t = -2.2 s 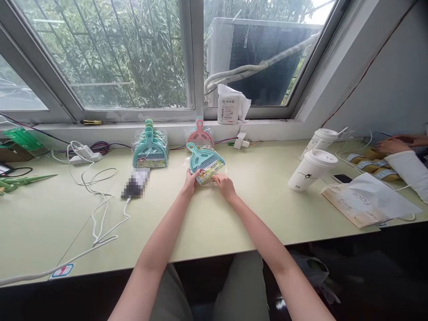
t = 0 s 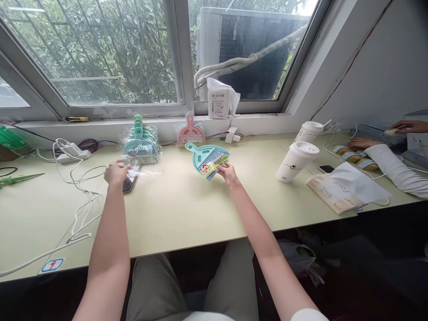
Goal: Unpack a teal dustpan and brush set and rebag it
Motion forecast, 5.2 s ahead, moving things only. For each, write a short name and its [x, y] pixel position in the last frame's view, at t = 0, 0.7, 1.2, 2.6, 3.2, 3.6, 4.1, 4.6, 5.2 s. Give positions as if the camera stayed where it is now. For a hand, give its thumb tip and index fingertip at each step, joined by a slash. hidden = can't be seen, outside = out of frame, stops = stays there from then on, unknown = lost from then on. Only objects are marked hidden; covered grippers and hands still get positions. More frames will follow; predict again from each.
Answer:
teal dustpan: [209, 160] [196, 165] [198, 168] [203, 172] [200, 165] [187, 161] [185, 166] [185, 169] [188, 173]
teal hand brush: [209, 160] [197, 168] [199, 171] [204, 176] [204, 176] [215, 173] [223, 175] [224, 177] [223, 178]
colorful paper label: [215, 165] [222, 163] [252, 175] stops
right hand: [216, 165]/[219, 162] [225, 164]/[222, 168] [248, 159]/[241, 162] [207, 166]/[209, 168] [207, 166]/[210, 169] [216, 162]/[219, 166] [225, 164]/[227, 167] stops

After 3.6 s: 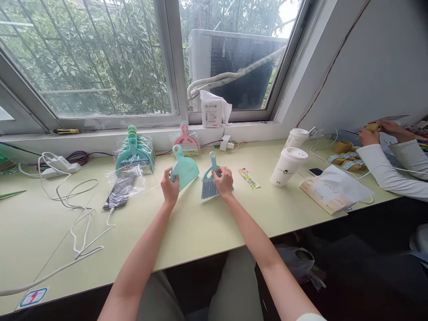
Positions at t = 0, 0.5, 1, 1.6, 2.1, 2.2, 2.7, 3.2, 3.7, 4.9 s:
teal dustpan: [185, 170] [182, 176] [182, 178] [185, 182] [185, 182] [185, 182] [185, 182] [187, 181] [208, 178] [209, 180]
teal hand brush: [212, 181] [221, 182] [221, 184] [220, 186] [220, 187] [220, 187] [220, 188] [222, 187] [211, 183] [210, 181]
left hand: [177, 176]/[174, 168] [175, 178]/[168, 174] [175, 180]/[168, 176] [169, 178]/[169, 178] [168, 177]/[165, 177] [167, 176]/[166, 178] [167, 180]/[168, 181] [170, 180]/[170, 182] [201, 194]/[199, 193] [195, 189]/[197, 187]
right hand: [213, 171]/[216, 174] [222, 172]/[224, 174] [222, 174]/[223, 177] [224, 175]/[224, 177] [223, 174]/[224, 177] [222, 175]/[224, 177] [221, 178]/[223, 179] [220, 179]/[222, 178] [207, 183]/[204, 181] [210, 182]/[207, 175]

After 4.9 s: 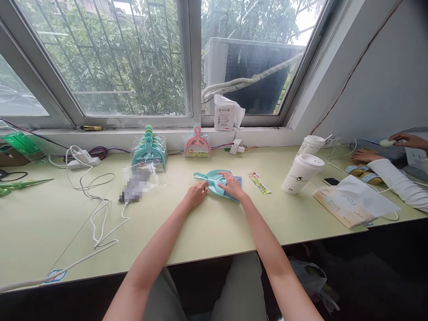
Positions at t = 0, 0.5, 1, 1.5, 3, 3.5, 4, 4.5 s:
teal dustpan: [219, 182] [213, 186] [218, 189] [218, 185] [220, 184] [224, 194] [222, 184] [188, 173]
teal hand brush: [220, 183] [213, 186] [216, 188] [215, 184] [217, 184] [222, 195] [220, 187] [189, 175]
colorful paper label: [260, 184] [260, 184] [260, 184] [260, 184] [260, 184] [260, 184] [260, 184] [245, 179]
left hand: [205, 189]/[207, 188] [192, 186]/[197, 177] [202, 192]/[206, 186] [201, 191]/[206, 187] [201, 192]/[210, 188] [203, 192]/[212, 189] [219, 189]/[217, 179] [182, 173]/[180, 174]
right hand: [220, 184]/[217, 176] [216, 186]/[214, 185] [213, 188]/[211, 186] [213, 187]/[210, 186] [214, 186]/[210, 184] [215, 190]/[216, 189] [218, 175]/[221, 176] [231, 183]/[228, 179]

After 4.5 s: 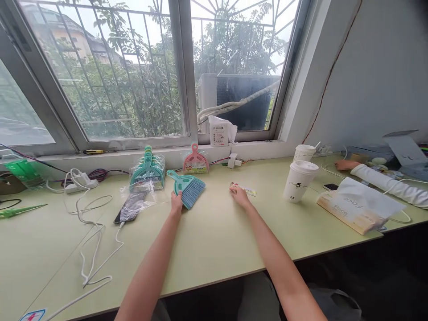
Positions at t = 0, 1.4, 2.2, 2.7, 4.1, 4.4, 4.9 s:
teal dustpan: [187, 187] [205, 190] [204, 188] [207, 187] [205, 195] [205, 196] [206, 192]
teal hand brush: [189, 189] [205, 191] [204, 189] [207, 187] [205, 195] [205, 196] [206, 192]
colorful paper label: [245, 190] [207, 188] [209, 194] [212, 193] [209, 196] [209, 197] [210, 194]
clear plastic bag: [139, 197] [139, 197] [139, 197] [139, 197] [163, 194] [164, 186] [180, 181]
left hand: [182, 187]/[180, 189] [199, 188]/[201, 188] [205, 196]/[199, 189] [205, 195]/[200, 188] [176, 198]/[182, 195] [172, 195]/[179, 188] [185, 194]/[193, 188]
right hand: [232, 195]/[228, 191] [214, 188]/[213, 181] [212, 194]/[216, 181] [214, 193]/[215, 191] stops

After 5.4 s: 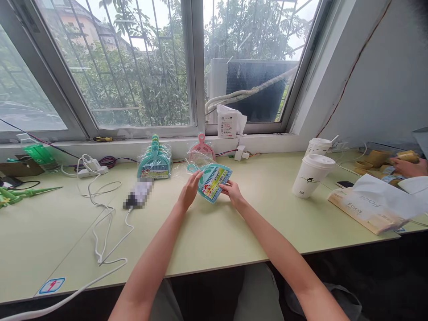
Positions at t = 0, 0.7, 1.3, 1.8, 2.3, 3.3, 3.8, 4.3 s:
teal dustpan: [213, 180] [213, 175] [214, 172] [215, 173] [213, 170] [212, 171] [194, 190] [205, 178]
teal hand brush: [213, 180] [213, 175] [214, 172] [215, 173] [213, 170] [213, 171] [194, 190] [205, 177]
colorful paper label: [215, 183] [218, 179] [220, 179] [219, 180] [216, 181] [219, 178] [204, 195] [210, 184]
clear plastic bag: [199, 166] [202, 169] [209, 169] [208, 171] [208, 170] [210, 169] [194, 189] [205, 177]
left hand: [198, 184]/[203, 172] [200, 178]/[197, 171] [211, 182]/[211, 175] [215, 186]/[203, 174] [211, 180]/[199, 173] [203, 175]/[213, 174] [191, 175]/[207, 177] [184, 174]/[202, 171]
right hand: [219, 184]/[220, 181] [220, 181]/[223, 178] [221, 180]/[225, 177] [222, 182]/[226, 178] [218, 184]/[221, 179] [219, 181]/[219, 178] [207, 194]/[205, 189] [210, 187]/[211, 185]

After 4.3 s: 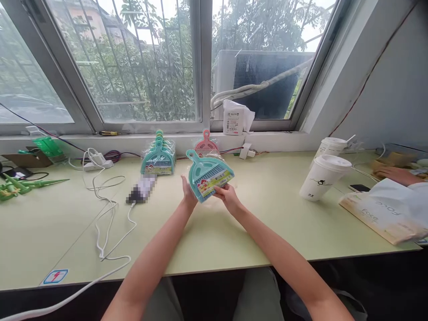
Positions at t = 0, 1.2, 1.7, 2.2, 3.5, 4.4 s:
teal dustpan: [209, 176] [209, 174] [220, 165] [221, 169] [206, 167] [208, 169]
teal hand brush: [209, 175] [209, 173] [220, 165] [221, 168] [206, 166] [208, 168]
colorful paper label: [214, 183] [214, 183] [224, 176] [223, 178] [209, 174] [211, 176]
clear plastic bag: [209, 176] [209, 175] [220, 167] [220, 170] [206, 169] [208, 171]
left hand: [187, 171]/[206, 168] [176, 168]/[198, 164] [185, 166]/[203, 165] [211, 180]/[212, 176] [197, 176]/[197, 170] [200, 177]/[200, 171]
right hand: [214, 186]/[214, 183] [214, 187]/[213, 183] [223, 179]/[224, 175] [222, 181]/[224, 178] [221, 185]/[217, 175] [222, 183]/[219, 175]

